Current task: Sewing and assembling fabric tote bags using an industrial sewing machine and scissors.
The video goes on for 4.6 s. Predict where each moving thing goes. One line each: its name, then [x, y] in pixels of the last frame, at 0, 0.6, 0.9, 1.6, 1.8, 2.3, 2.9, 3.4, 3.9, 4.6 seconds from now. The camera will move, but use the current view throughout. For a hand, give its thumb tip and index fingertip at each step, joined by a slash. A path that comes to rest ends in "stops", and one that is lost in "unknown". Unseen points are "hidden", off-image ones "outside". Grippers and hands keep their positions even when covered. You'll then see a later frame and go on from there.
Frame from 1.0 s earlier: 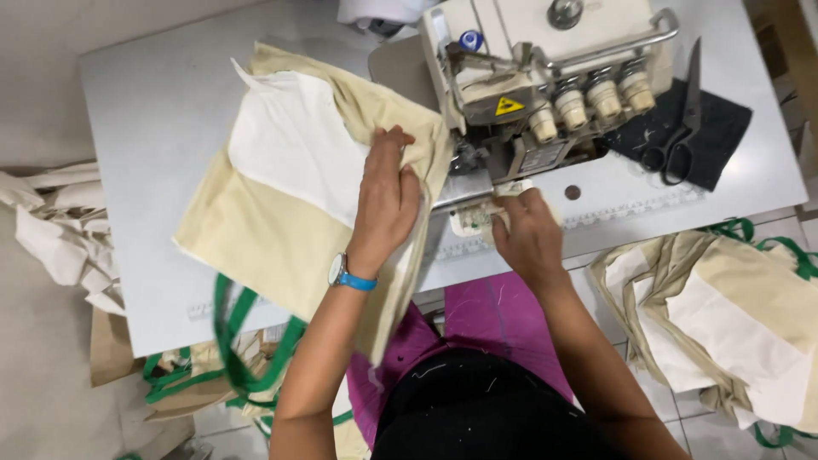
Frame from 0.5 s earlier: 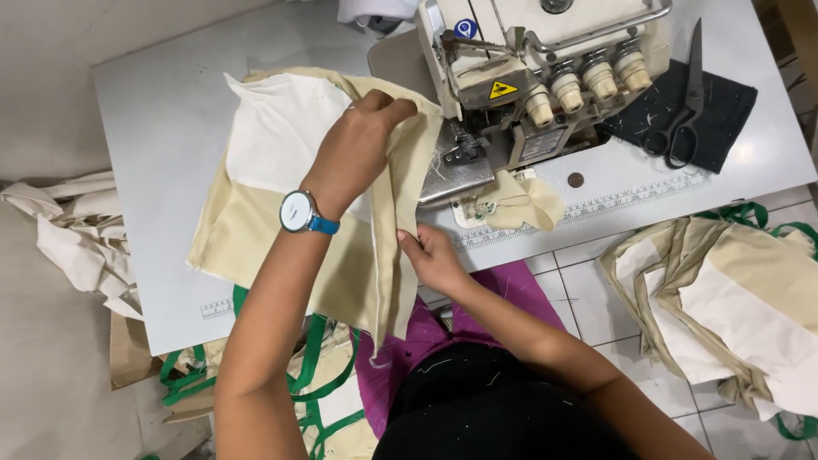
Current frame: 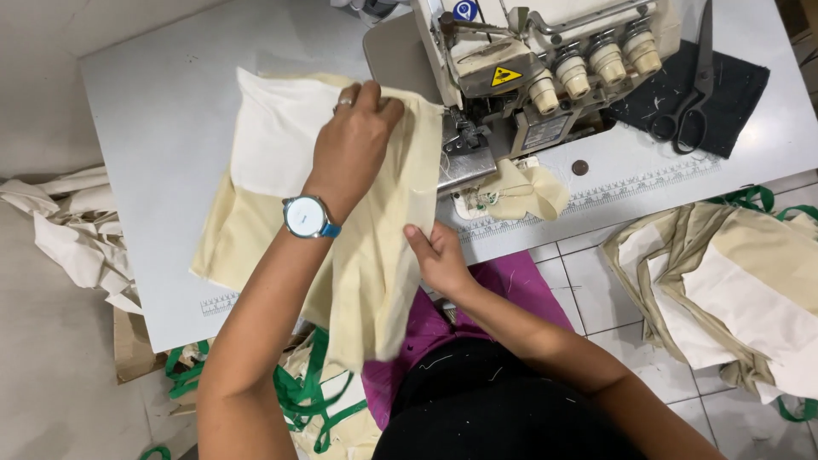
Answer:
cream tote bag with white pocket and green handles: [330, 217] [380, 263] [404, 261] [411, 252] [411, 246] [402, 230] [396, 202] [398, 184] [387, 152] [378, 132]
left hand: [374, 125]/[383, 117] [442, 168]/[448, 155] [467, 153]/[469, 140] [446, 177]/[455, 154] [442, 171]/[454, 143] [424, 124]/[437, 96] [413, 87]/[420, 48] [479, 203]/[479, 176] [462, 150]/[447, 112] [489, 202]/[486, 195]
right hand: [408, 227]/[404, 237] [478, 260]/[468, 268] [509, 243]/[498, 251] [488, 245]/[491, 256] [488, 238]/[491, 248] [489, 208]/[484, 203] [485, 228]/[479, 201] [488, 217]/[487, 213] [483, 190]/[487, 185] [483, 209]/[482, 215]

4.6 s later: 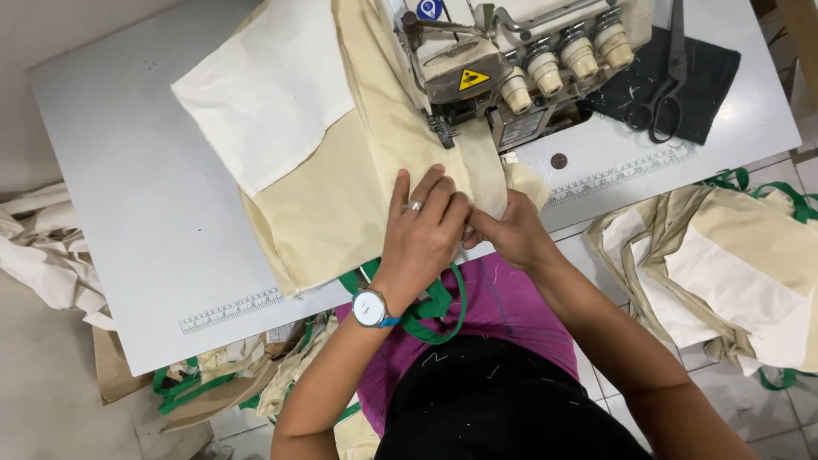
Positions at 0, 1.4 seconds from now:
cream tote bag with white pocket and green handles: [345, 138] [254, 167]
left hand: [465, 205]/[461, 199] [408, 156]/[369, 112]
right hand: [459, 211]/[460, 217] [645, 127]/[658, 136]

